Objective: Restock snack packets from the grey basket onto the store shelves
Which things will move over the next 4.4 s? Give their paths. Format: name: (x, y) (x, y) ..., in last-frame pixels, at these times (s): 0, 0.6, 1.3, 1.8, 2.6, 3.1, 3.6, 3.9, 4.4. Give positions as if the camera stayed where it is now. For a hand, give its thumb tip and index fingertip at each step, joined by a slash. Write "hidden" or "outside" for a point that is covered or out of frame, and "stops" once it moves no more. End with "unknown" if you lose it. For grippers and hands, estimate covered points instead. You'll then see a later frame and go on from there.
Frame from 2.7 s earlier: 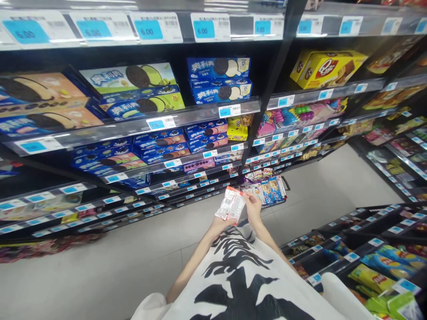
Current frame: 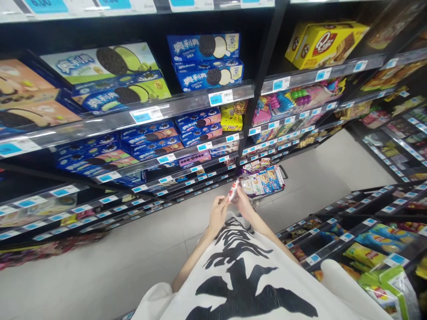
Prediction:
red and white snack packet: (233, 191) (239, 198) (241, 199) (243, 199) (241, 199) (242, 194) (238, 191) stops
left hand: (230, 202)/(232, 197) (246, 223)/(248, 224) (247, 224)/(246, 227) (248, 224)/(246, 227) (247, 224)/(248, 227) (243, 219)/(249, 215) (228, 201)/(224, 200) (227, 202)/(224, 201) (224, 201)/(221, 199)
right hand: (239, 186)/(235, 186) (251, 185)/(234, 189) (253, 187)/(239, 187) (253, 188)/(241, 187) (252, 187)/(238, 187) (253, 184)/(240, 184) (248, 186)/(249, 184) (248, 187)/(249, 187) (249, 187)/(247, 187)

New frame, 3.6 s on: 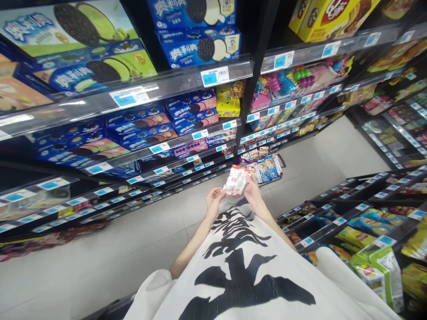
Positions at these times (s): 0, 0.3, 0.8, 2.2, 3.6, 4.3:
red and white snack packet: (236, 180) (236, 181) (234, 183) (225, 188) (235, 193) (239, 186)
left hand: (225, 191)/(222, 189) (225, 191)/(221, 190) (222, 190)/(219, 188) (228, 193)/(228, 187) (232, 196)/(231, 189) (237, 187)/(239, 182)
right hand: (246, 175)/(247, 173) (246, 176)/(247, 176) (247, 176)/(245, 176) (241, 181)/(242, 181) (238, 197)/(237, 192) (249, 193)/(248, 189)

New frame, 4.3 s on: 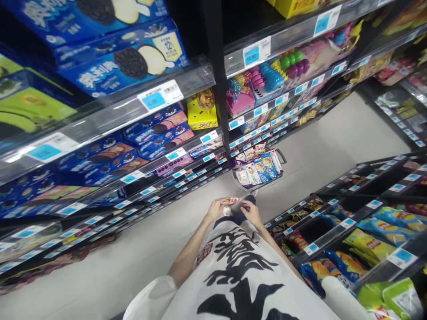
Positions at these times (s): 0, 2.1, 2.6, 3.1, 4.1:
right hand: (242, 208)/(241, 203) (267, 211)/(265, 214) (268, 211)/(265, 214) (268, 210)/(265, 214) (274, 207)/(271, 212)

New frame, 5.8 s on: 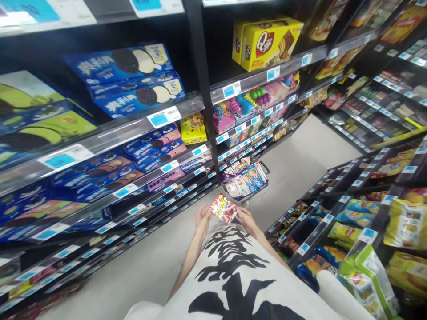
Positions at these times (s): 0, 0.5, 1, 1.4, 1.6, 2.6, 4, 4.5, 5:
red and white snack packet: (223, 209) (214, 219) (209, 216) (208, 216) (207, 216) (209, 221) (211, 218) (207, 222) (202, 226)
left hand: (211, 208)/(208, 205) (203, 215)/(205, 213) (195, 213)/(198, 211) (193, 212)/(197, 211) (193, 211)/(197, 210) (197, 214)/(200, 213) (200, 212)/(205, 209) unknown
right hand: (237, 208)/(236, 208) (224, 217)/(225, 219) (221, 217)/(224, 220) (223, 214)/(225, 220) (223, 215)/(225, 221) (215, 238)/(215, 232) (213, 238)/(213, 232) (211, 243)/(213, 242) (210, 248)/(210, 238)

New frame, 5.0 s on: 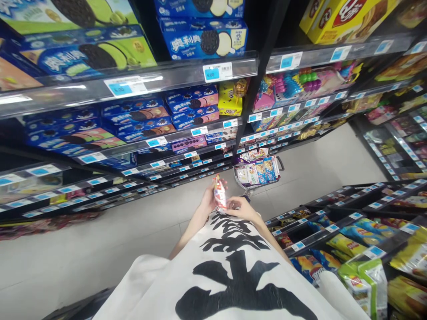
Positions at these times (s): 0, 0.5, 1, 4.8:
right hand: (224, 212)/(224, 205) (227, 203)/(228, 210) (228, 205)/(228, 210) (280, 195)/(275, 201)

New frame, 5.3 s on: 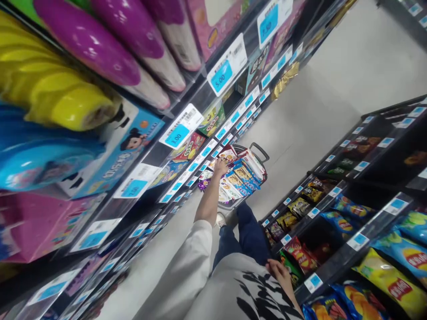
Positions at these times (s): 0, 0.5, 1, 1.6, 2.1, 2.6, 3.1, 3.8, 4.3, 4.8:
red and white snack packet: (225, 158) (236, 210) (228, 266) outside outside outside outside outside outside outside
left hand: (227, 167)/(227, 163) (234, 210)/(238, 210) (221, 270)/(228, 269) outside outside outside outside outside outside outside
right hand: (272, 261)/(268, 261) (265, 262)/(261, 260) (236, 276)/(243, 256) outside outside outside outside outside outside outside

